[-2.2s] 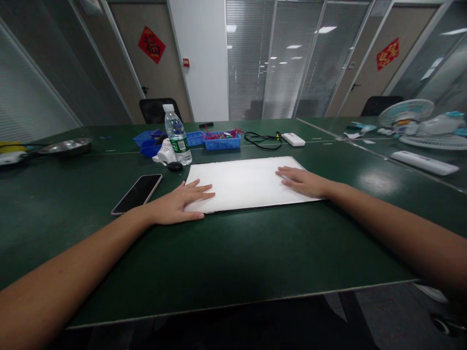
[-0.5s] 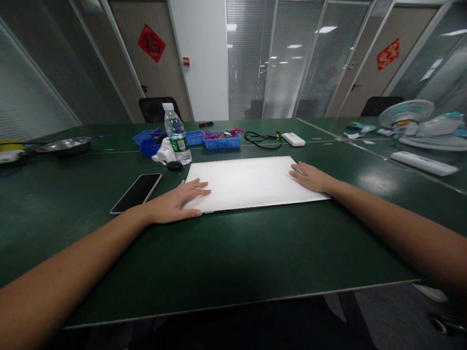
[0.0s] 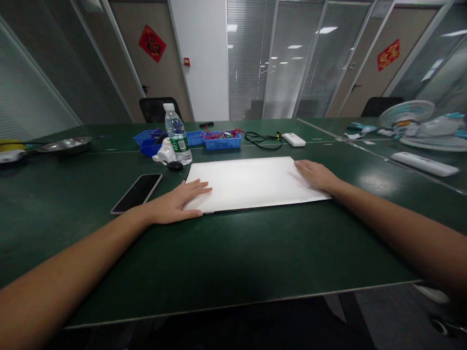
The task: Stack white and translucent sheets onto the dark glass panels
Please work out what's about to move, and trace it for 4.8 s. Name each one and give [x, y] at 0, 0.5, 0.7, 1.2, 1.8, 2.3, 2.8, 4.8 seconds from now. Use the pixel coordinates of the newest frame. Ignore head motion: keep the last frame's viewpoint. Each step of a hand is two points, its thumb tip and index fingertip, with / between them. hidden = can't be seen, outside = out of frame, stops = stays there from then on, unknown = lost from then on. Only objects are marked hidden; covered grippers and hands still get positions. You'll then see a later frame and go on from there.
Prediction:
right hand: [245, 164]/[244, 166] [253, 153]/[246, 162] [263, 149]/[252, 156] [276, 149]/[265, 144] [261, 159]/[259, 148] [253, 163]/[253, 152] [252, 163]/[249, 155] [254, 169]/[251, 167]

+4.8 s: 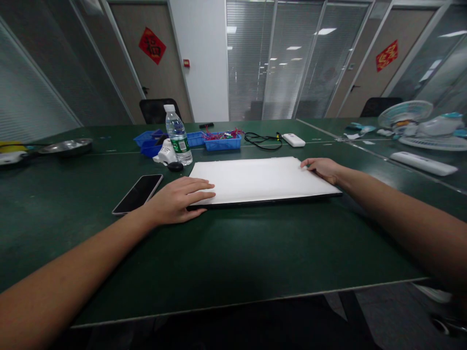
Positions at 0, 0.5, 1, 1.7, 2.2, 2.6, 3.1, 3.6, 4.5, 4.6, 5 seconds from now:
dark glass panel: [263, 200] [266, 198] [255, 197] [271, 173] [299, 171] [321, 169] [347, 167] [352, 156] [348, 148] [348, 146] [336, 148]
glossy white sheet: [252, 180] [254, 178] [250, 177] [264, 165] hidden hidden hidden hidden hidden hidden hidden
left hand: [153, 208]/[166, 197] [154, 201]/[157, 202] [165, 207]/[178, 204] [143, 189]/[141, 162] [155, 197]/[154, 186] [155, 196]/[155, 187] [156, 196]/[155, 185] stops
right hand: [254, 169]/[251, 167] [260, 171]/[259, 170] [228, 186]/[228, 178] [253, 171]/[237, 167] unknown

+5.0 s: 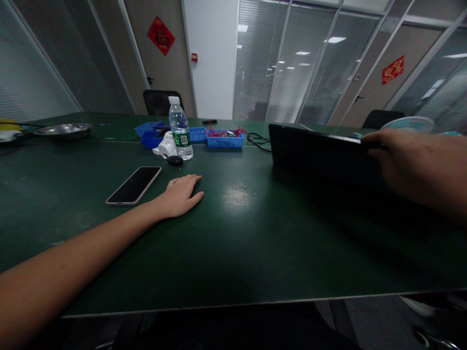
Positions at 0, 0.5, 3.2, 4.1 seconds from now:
dark glass panel: [339, 160] [288, 205] [248, 226] [248, 226]
translucent sheet: hidden hidden [386, 188] [253, 193]
left hand: [154, 193]/[152, 179] [141, 173]/[145, 170] [159, 199]/[166, 186] [147, 174]/[149, 162]
right hand: [324, 151]/[319, 140] [289, 249]/[252, 228] [282, 180]/[289, 177] [213, 213]/[209, 204]

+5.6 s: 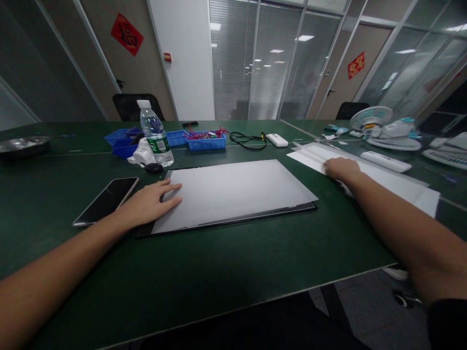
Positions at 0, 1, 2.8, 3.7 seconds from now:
translucent sheet: hidden [318, 135] [228, 192] [231, 193]
left hand: [132, 198]/[131, 185] [127, 198]/[126, 185] [122, 187]/[122, 186] [123, 196]/[126, 181]

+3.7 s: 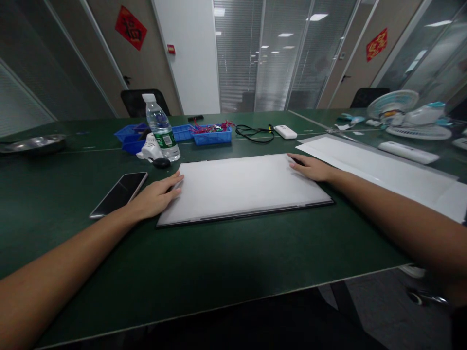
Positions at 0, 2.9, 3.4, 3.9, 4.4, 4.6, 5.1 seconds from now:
translucent sheet: [383, 166] [383, 166] [383, 166] [383, 166] [309, 136] [298, 109] [255, 165]
right hand: [240, 165]/[237, 154] [262, 152]/[265, 158] [270, 154]/[289, 153] [269, 154]/[280, 158] [284, 150]/[289, 156] [286, 139]/[292, 143] [245, 183]/[234, 178]

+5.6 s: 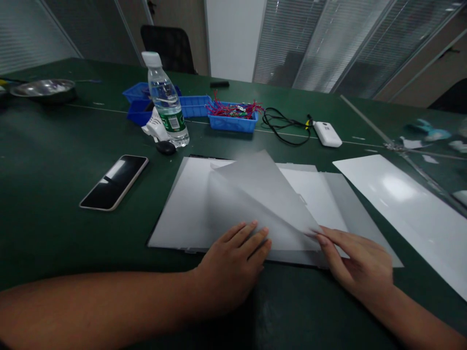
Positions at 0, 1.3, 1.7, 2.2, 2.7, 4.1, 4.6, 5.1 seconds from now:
translucent sheet: [285, 209] [270, 213] [254, 209] [257, 212] [257, 215] [263, 232] [253, 231] [247, 224]
left hand: [214, 266]/[221, 244] [226, 333]/[236, 320] [213, 283]/[222, 267] [211, 274]/[216, 270] [207, 265]/[220, 266] [136, 167]/[121, 189] [141, 169]/[125, 188] [137, 171]/[125, 191]
right hand: [275, 239]/[261, 225] [279, 208]/[290, 195] [271, 214]/[280, 197] [270, 216]/[275, 198] [269, 216]/[270, 201] [287, 211]/[280, 198] [290, 201]/[282, 190] [311, 190]/[333, 188]

